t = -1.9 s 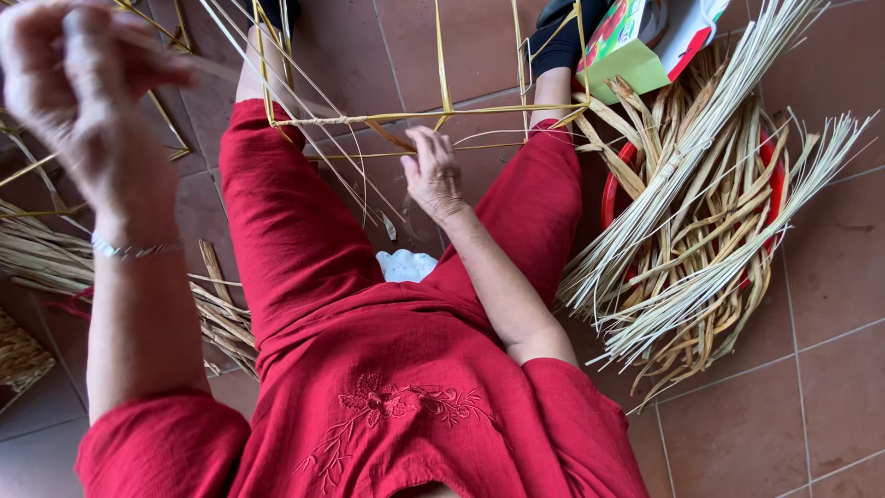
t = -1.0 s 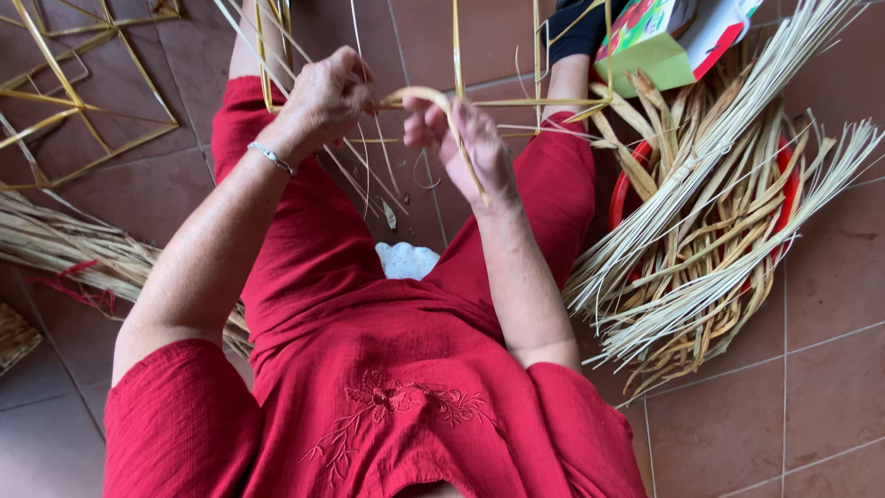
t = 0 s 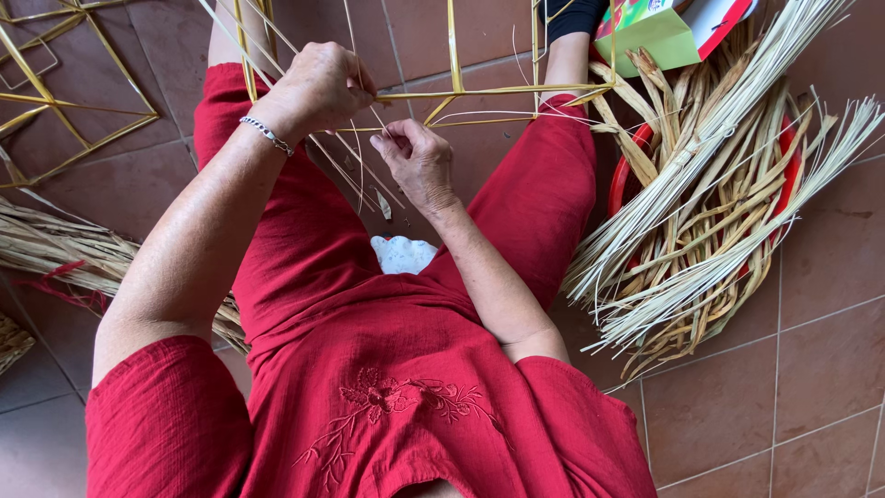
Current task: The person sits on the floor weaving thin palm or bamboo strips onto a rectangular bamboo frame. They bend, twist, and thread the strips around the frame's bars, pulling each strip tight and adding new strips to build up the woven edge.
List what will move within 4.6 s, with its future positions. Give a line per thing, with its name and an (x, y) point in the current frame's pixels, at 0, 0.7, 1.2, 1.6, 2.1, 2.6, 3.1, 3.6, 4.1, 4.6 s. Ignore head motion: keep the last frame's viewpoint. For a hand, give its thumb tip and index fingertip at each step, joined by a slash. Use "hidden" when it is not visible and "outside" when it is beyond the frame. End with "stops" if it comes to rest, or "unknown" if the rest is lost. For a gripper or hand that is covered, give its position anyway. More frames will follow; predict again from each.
rectangular yellow frame: (456, 91) (460, 91) (457, 76) (455, 88) (461, 85) (459, 76) (474, 80) (481, 91) (491, 108) (533, 118)
flat tan palm strip: (380, 101) (376, 143) (394, 98) (407, 84) (399, 107) (434, 21) (410, 109) (433, 112) (452, 116) (475, 129)
thin pale reed: (362, 83) (360, 76) (364, 85) (369, 82) (368, 87) (376, 86) (362, 85) (379, 128) (390, 138) (387, 123)
thin pale reed: hidden hidden hidden hidden hidden hidden hidden hidden (690, 266) (576, 218)
left hand: (368, 94)/(372, 92) (365, 94)/(373, 88) (367, 109)/(372, 64) (374, 107)/(375, 94) (378, 109)/(376, 72) (383, 102)/(390, 89) (356, 84)/(353, 51) (382, 92)/(398, 100) (389, 110)/(410, 105) (546, 201)/(554, 183)
right hand: (375, 138)/(389, 133) (380, 139)/(390, 130) (409, 99)/(415, 99) (406, 56)/(416, 45) (409, 118)/(418, 115) (422, 62)/(430, 62) (420, 138)/(432, 137) (708, 205)/(714, 208) (721, 248)/(717, 247) (586, 206)/(585, 199)

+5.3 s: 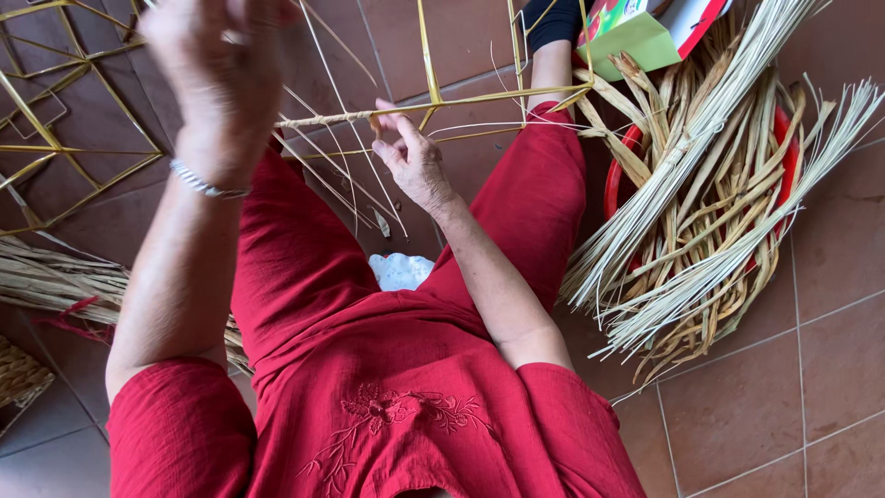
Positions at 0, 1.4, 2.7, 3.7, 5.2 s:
rectangular yellow frame: (436, 101) (423, 84) (426, 91) stops
flat tan palm strip: (375, 125) (410, 48) (400, 100) (408, 52) (370, 116)
thin pale reed: (346, 53) (351, 82) (358, 87) (363, 97) (362, 102)
left hand: outside/(264, 2) (366, 87)/(369, 92) (368, 85)/(368, 84) (370, 92)/(370, 94) (366, 95)/(371, 86)
right hand: (378, 145)/(385, 110) (378, 94)/(383, 88) (467, 123)/(454, 88) (376, 127)/(382, 123) (363, 132)/(379, 131)

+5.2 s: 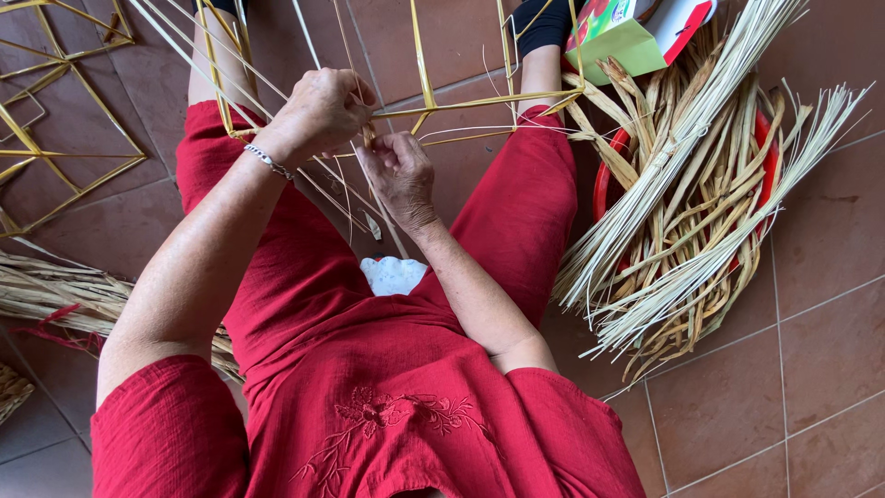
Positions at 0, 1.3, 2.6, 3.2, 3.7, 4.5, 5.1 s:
rectangular yellow frame: (430, 107) (429, 105) (428, 112) (427, 118) (434, 127) (436, 131) (444, 128)
flat tan palm strip: (369, 134) (394, 129) (388, 132) (411, 168) (418, 173) (410, 156) (412, 149)
thin pale reed: (332, 125) (344, 124) (344, 132) (341, 151) (373, 145) (353, 159) (350, 131)
thin pale reed: (359, 118) (364, 93) (363, 124) (364, 138) (384, 140) (365, 147) (373, 125)
thin pale reed: hidden hidden hidden hidden (629, 265) (566, 372) (428, 181)
left hand: (363, 111)/(368, 103) (370, 121)/(379, 104) (336, 100)/(338, 91) (374, 125)/(380, 129) (389, 133)/(390, 135) (388, 134)/(399, 128) (388, 137)/(398, 116)
right hand: (361, 148)/(376, 147) (405, 140)/(403, 123) (387, 140)/(391, 135) (573, 188)/(576, 185) (636, 250)/(637, 254) (531, 455)/(533, 449) (416, 170)/(414, 162)

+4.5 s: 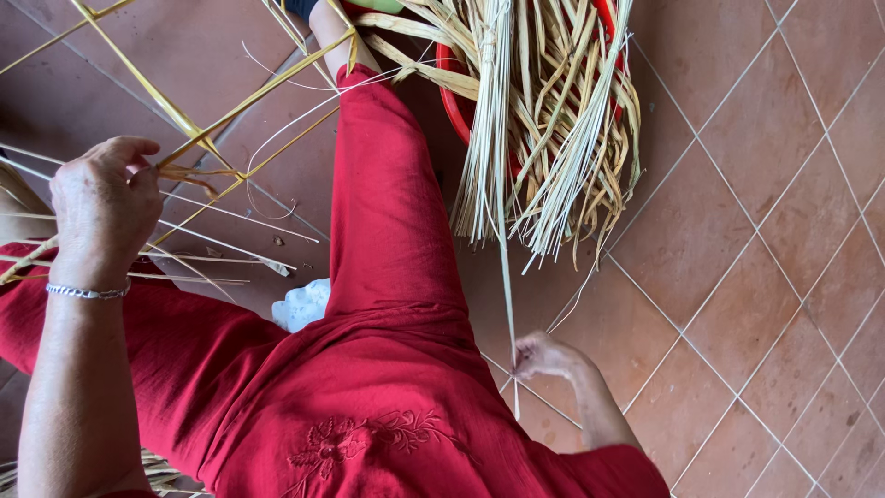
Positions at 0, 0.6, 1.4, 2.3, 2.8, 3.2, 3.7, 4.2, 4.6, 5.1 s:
rectangular yellow frame: (199, 136) (185, 129) (180, 115) (170, 114) (191, 117) (197, 117) (187, 117) (178, 107) stops
flat tan palm strip: (191, 176) (179, 168) (166, 161) (133, 130) (127, 105) (178, 211) (164, 162) (149, 141) (152, 140) (156, 128)
thin pale reed: (131, 212) (106, 186) stops
thin pale reed: (159, 191) (158, 164) (158, 164) (150, 175) (153, 178) (150, 174) (140, 175) (141, 165) (138, 162) (128, 160)
thin pale reed: (506, 284) (217, 190) outside (136, 145) (141, 142) (199, 193) (158, 162) (127, 127) (122, 114) (174, 206)
left hand: (145, 167)/(152, 154) (124, 172)/(128, 143) outside (143, 131)/(124, 130) (152, 143)/(155, 140) (157, 147)/(161, 148) (143, 142)/(148, 123) (173, 144)/(137, 111) (155, 145)/(129, 122) (153, 145)/(143, 135)
right hand: (512, 374)/(512, 368) (199, 186)/(193, 179) (184, 169)/(177, 155) (108, 118)/(106, 100) (153, 169)/(154, 158) (126, 185)/(169, 150) (169, 175)/(164, 166) (166, 135)/(173, 132) (164, 139)/(171, 138) (141, 111)/(148, 95)

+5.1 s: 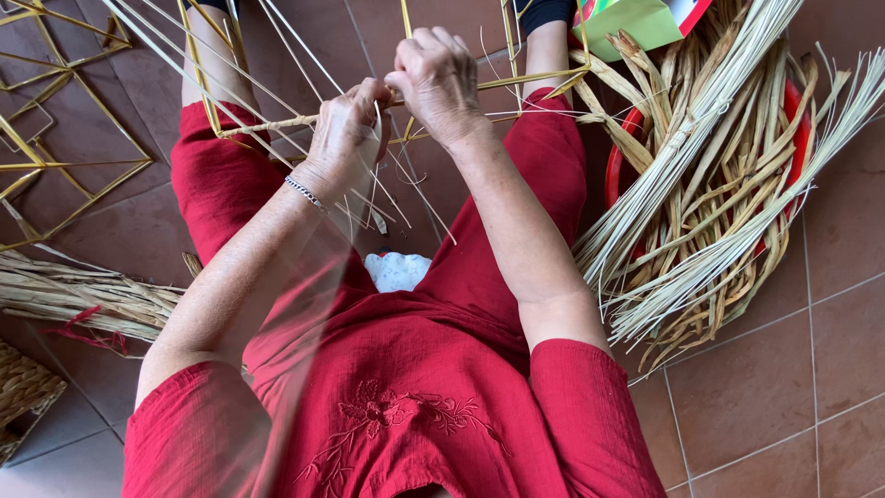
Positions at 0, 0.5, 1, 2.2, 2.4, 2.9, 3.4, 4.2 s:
rectangular yellow frame: (418, 91) (421, 99) (421, 96) (420, 101) (422, 100) (417, 106) (407, 117) (416, 121)
flat tan palm strip: (391, 97) (406, 128) (399, 111) (399, 123) (402, 121) (410, 133) (396, 140) (404, 142)
thin pale reed: (366, 166) (373, 112) (378, 112) (379, 112) (378, 112) (382, 146) (393, 150) (407, 155)
thin pale reed: hidden hidden hidden hidden hidden hidden (628, 250) (580, 348)
left hand: (381, 109)/(381, 99) (392, 118)/(394, 114) (389, 118)/(392, 105) (389, 116)/(391, 121) (373, 107)/(377, 95) (389, 111)/(396, 111) (381, 120)/(384, 122) (395, 128)/(390, 122)
right hand: (388, 77)/(405, 69) (402, 137)/(412, 115) (415, 112)/(418, 107) (405, 124)/(410, 116) (411, 127)/(412, 121) (419, 146)/(424, 149) (635, 231)/(640, 236) (559, 388)/(560, 380)

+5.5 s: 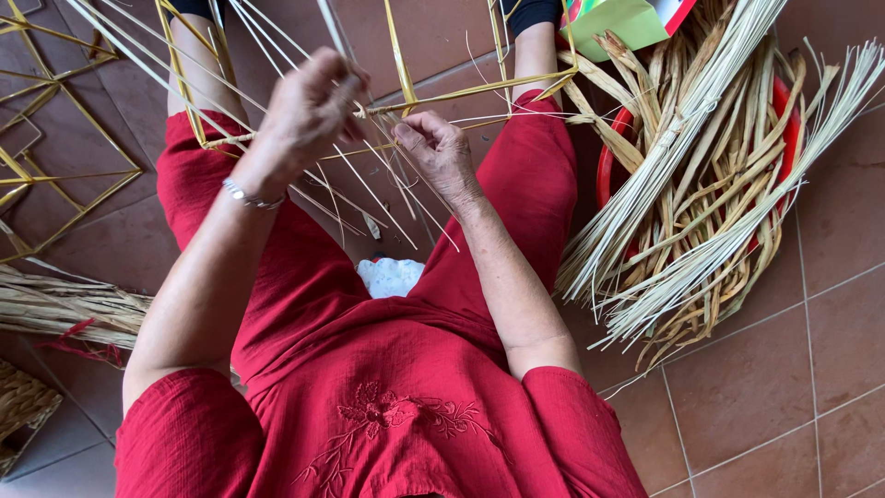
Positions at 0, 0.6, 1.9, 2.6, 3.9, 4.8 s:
rectangular yellow frame: (411, 101) (412, 99) (409, 103) (411, 113) (359, 112) (370, 114)
flat tan palm strip: (389, 127) (395, 118) (397, 87) (394, 114) hidden hidden
thin pale reed: (368, 113) (368, 113) (368, 113) (412, 150) (426, 182) (445, 185)
thin pale reed: (339, 48) (372, 79) (374, 88) (364, 74) hidden hidden
left hand: (358, 73)/(359, 79) (365, 63)/(361, 28) (388, 102)/(397, 99) (399, 113)/(396, 110) (351, 114)/(343, 119) (370, 117)/(357, 131)
right hand: (398, 126)/(398, 127) (405, 122)/(412, 120) (392, 137)/(398, 135) (403, 142)/(410, 129) (670, 208)/(673, 207) (760, 340)/(774, 338)

